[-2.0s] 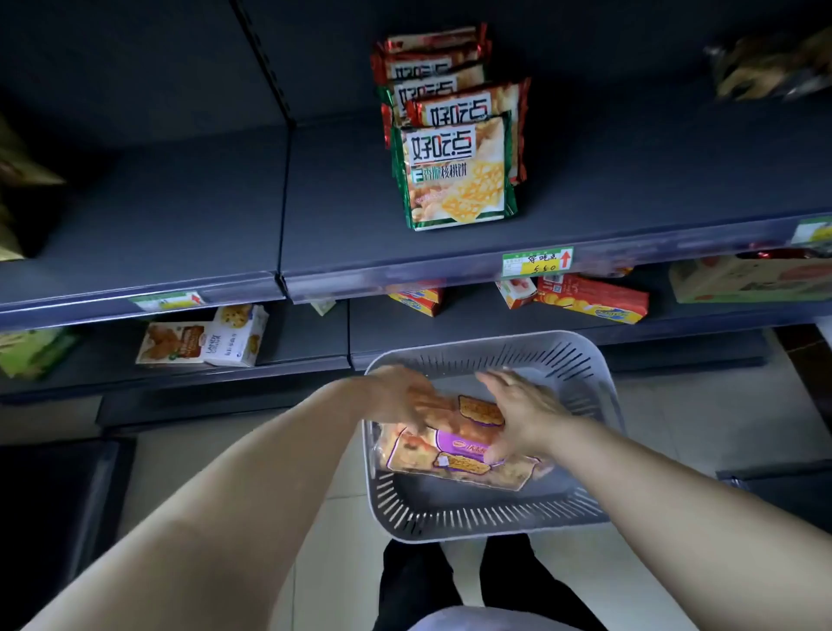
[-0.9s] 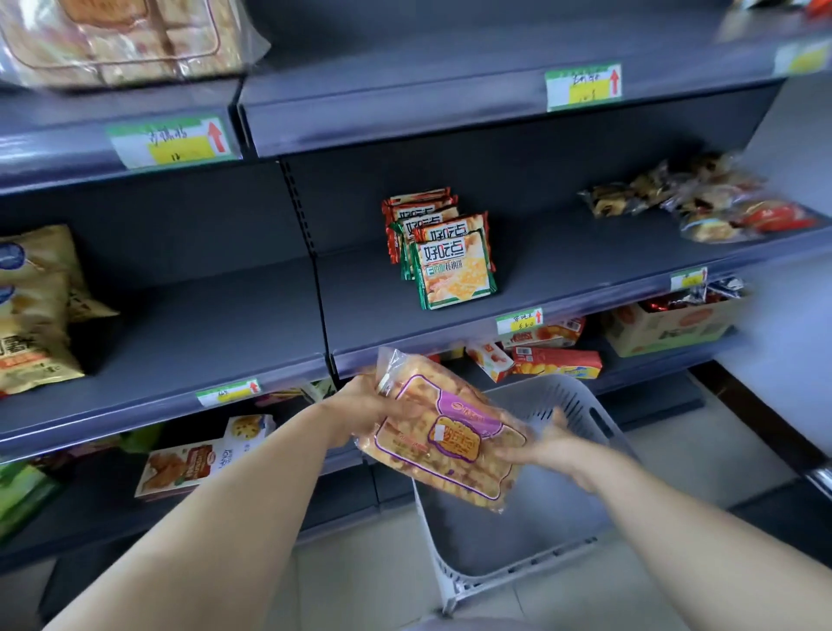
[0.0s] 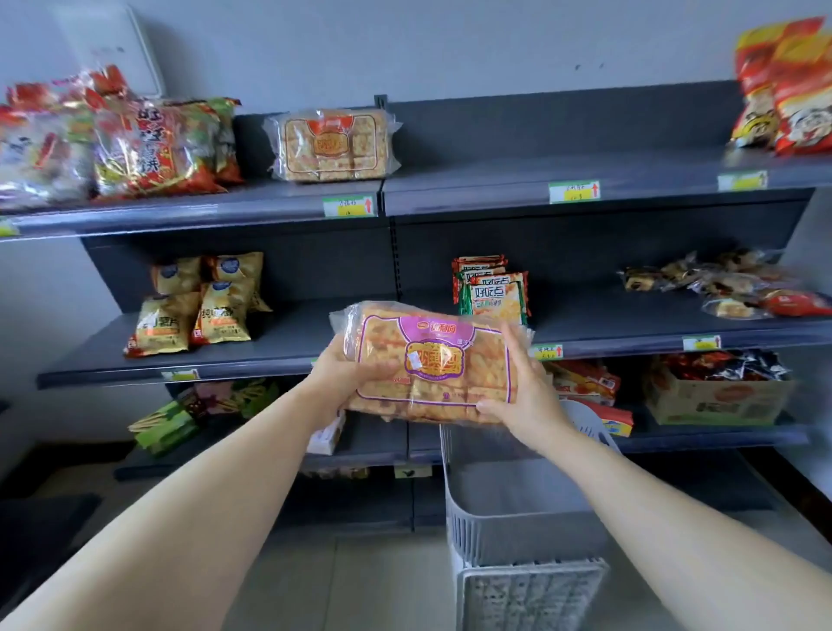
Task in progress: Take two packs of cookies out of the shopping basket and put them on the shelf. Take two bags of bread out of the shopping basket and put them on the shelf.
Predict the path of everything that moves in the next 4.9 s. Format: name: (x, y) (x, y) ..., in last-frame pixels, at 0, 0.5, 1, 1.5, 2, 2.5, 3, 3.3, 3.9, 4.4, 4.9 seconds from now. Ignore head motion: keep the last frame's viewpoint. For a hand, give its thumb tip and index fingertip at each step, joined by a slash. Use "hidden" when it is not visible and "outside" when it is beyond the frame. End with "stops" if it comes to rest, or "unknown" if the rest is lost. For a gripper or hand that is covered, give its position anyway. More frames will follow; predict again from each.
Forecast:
clear cookie pack with purple label: (432, 364) (368, 238) (314, 150) (318, 171) (308, 165) (299, 156) (299, 156) (299, 156) hidden hidden hidden
light gray plastic basket: (530, 484) (530, 484) (530, 484) (530, 484) (530, 484) (530, 484) (530, 484) (530, 484) (523, 471) (522, 480) (492, 475)
left hand: (404, 373)/(385, 341) (328, 227)/(291, 210) (256, 135)/(234, 126) (261, 164)/(235, 140) (282, 165)/(266, 143) (365, 233)/(358, 198) (470, 359)/(472, 321) (491, 395)/(492, 370) (497, 426)/(499, 415) (511, 456)/(498, 441) (495, 480)/(476, 471)
right hand: (476, 400)/(505, 319) (402, 257)/(428, 177) (326, 155)/(331, 77) (331, 171)/(322, 140) (312, 180)/(320, 152) (419, 253)/(427, 225) (570, 393)/(564, 363) (601, 434)/(596, 412) (612, 470)/(608, 439) (614, 457)/(613, 432) (575, 439)/(572, 427)

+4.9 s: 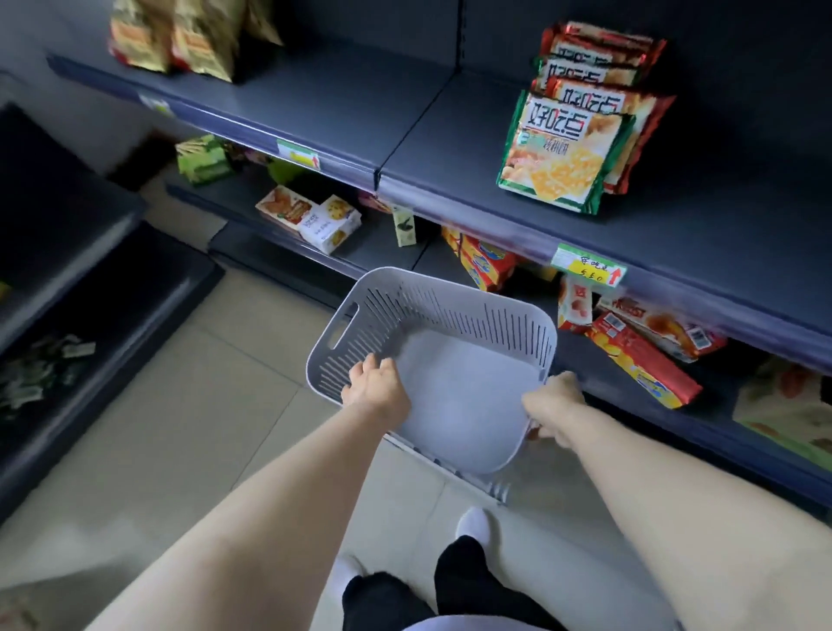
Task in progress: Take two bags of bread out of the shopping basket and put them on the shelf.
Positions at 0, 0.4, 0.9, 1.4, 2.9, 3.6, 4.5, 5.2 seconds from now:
light gray plastic basket: (433, 371) (366, 366) (125, 555) outside outside stops
left hand: (389, 394)/(387, 368) (235, 463)/(223, 445) outside outside outside outside outside outside
right hand: (529, 406)/(547, 386) (406, 390)/(413, 362) (95, 602)/(101, 580) outside outside outside outside outside

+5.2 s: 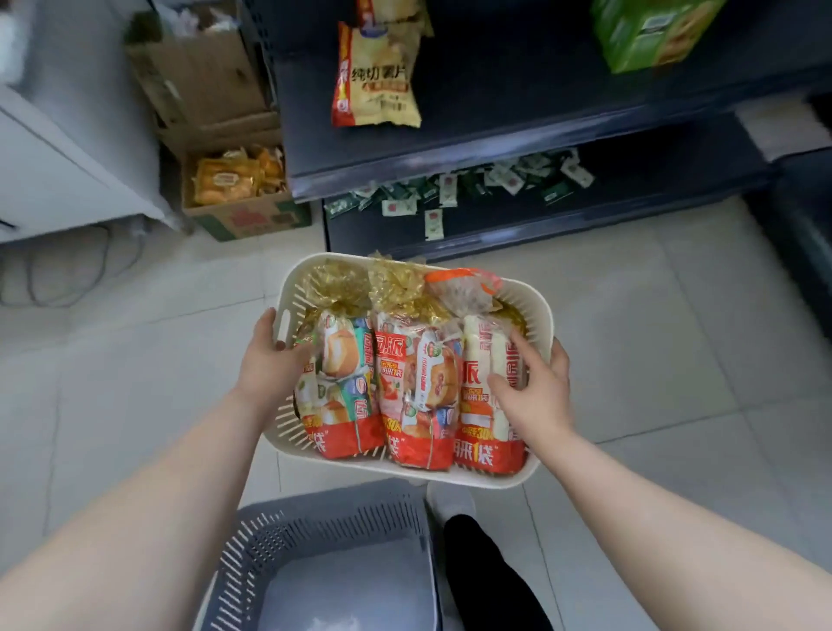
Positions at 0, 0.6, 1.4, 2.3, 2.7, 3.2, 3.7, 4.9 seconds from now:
cream plastic basket: (411, 372) outside hidden outside outside outside outside outside
bread bag with green label and gold top: (339, 383) outside hidden outside outside outside outside hidden
bread bag with red-pink label and gold top: (419, 388) outside hidden hidden outside hidden hidden hidden
white bread bag with orange top: (491, 390) outside hidden outside outside outside outside outside
left hand: (316, 343)/(275, 309) outside unknown
right hand: (491, 372)/(513, 324) outside unknown

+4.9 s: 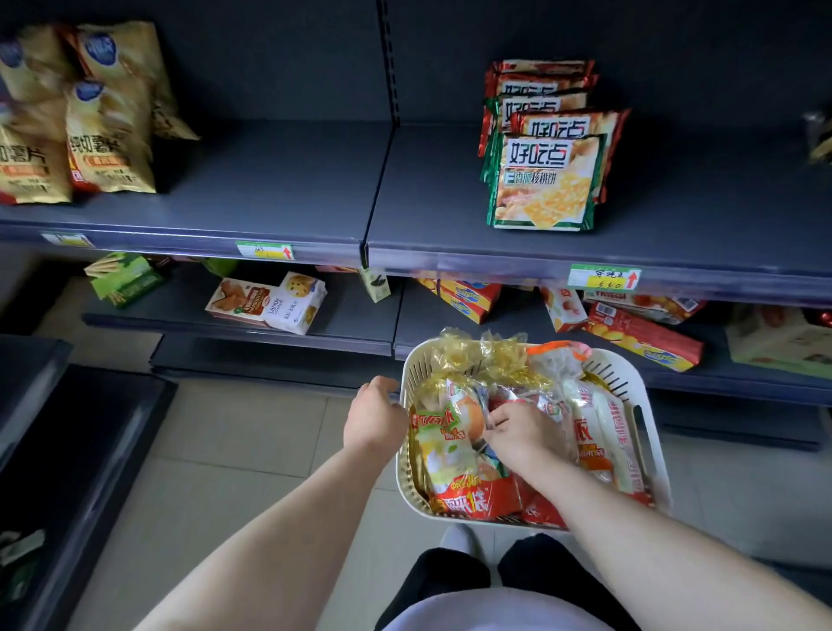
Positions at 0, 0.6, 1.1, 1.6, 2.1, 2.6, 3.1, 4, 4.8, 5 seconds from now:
bread bag with green label and gold top: (455, 445) (490, 403) (556, 428) (654, 485) outside outside hidden outside outside outside
left hand: (388, 406)/(392, 383) (466, 362)/(461, 382) (558, 401)/(520, 410) (609, 438)/(603, 459) (741, 432)/(752, 434) outside unknown
right hand: (488, 428)/(486, 429) (545, 402)/(534, 391) (583, 426)/(607, 377) (712, 488)/(714, 436) outside outside unknown

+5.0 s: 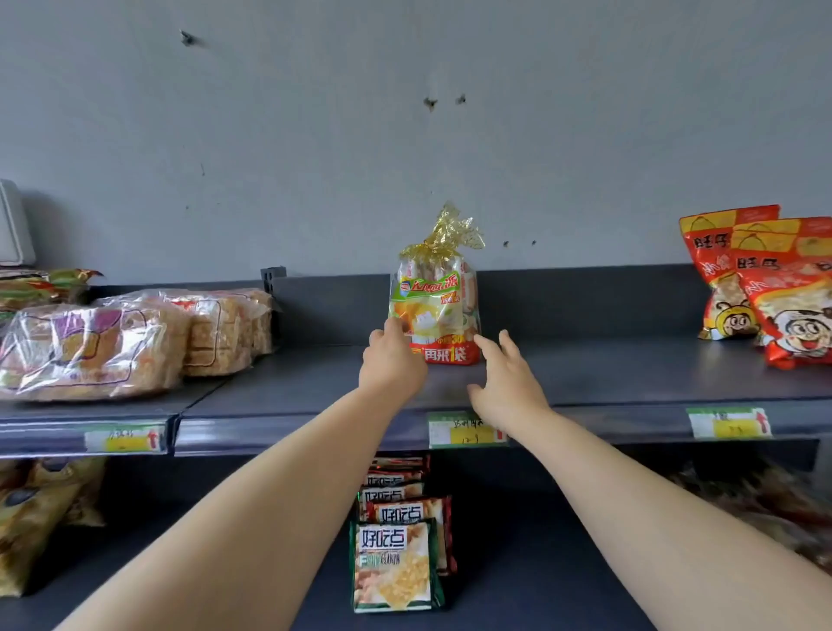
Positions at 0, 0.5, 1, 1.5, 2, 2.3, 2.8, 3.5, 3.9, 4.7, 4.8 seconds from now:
left hand: (413, 352)/(404, 327) (421, 475)/(424, 429) outside outside outside outside outside outside outside outside outside
right hand: (471, 381)/(479, 331) (507, 526)/(501, 455) outside outside outside outside outside outside outside outside outside

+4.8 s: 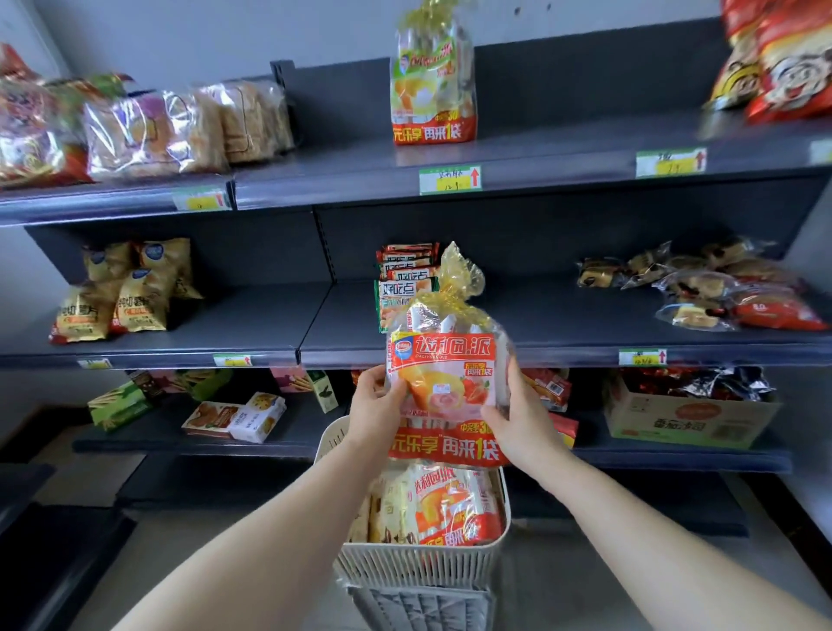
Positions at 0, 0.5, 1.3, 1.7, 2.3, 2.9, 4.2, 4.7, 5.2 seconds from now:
bread bag with red-pink label and gold top: (447, 383) (448, 212) (384, 88) (388, 86) stops
white bread bag with orange top: (454, 503) (454, 503) (454, 503) (454, 503) (454, 503) (454, 503) (442, 485) (434, 441) (434, 435)
left hand: (402, 371)/(391, 367) (409, 225)/(389, 202) (374, 126)/(346, 84) (374, 119)/(337, 83) (387, 163)/(390, 125) (431, 388)/(429, 361) (381, 467)/(387, 463) (399, 430)/(393, 454) (395, 416)/(394, 441)
right hand: (477, 395)/(509, 344) (488, 225)/(521, 156) (421, 115)/(430, 57) (426, 111)/(438, 61) (441, 183)/(449, 143) (495, 395)/(495, 359) (454, 456)/(455, 448) (481, 408)/(479, 415) (451, 445)/(495, 402)

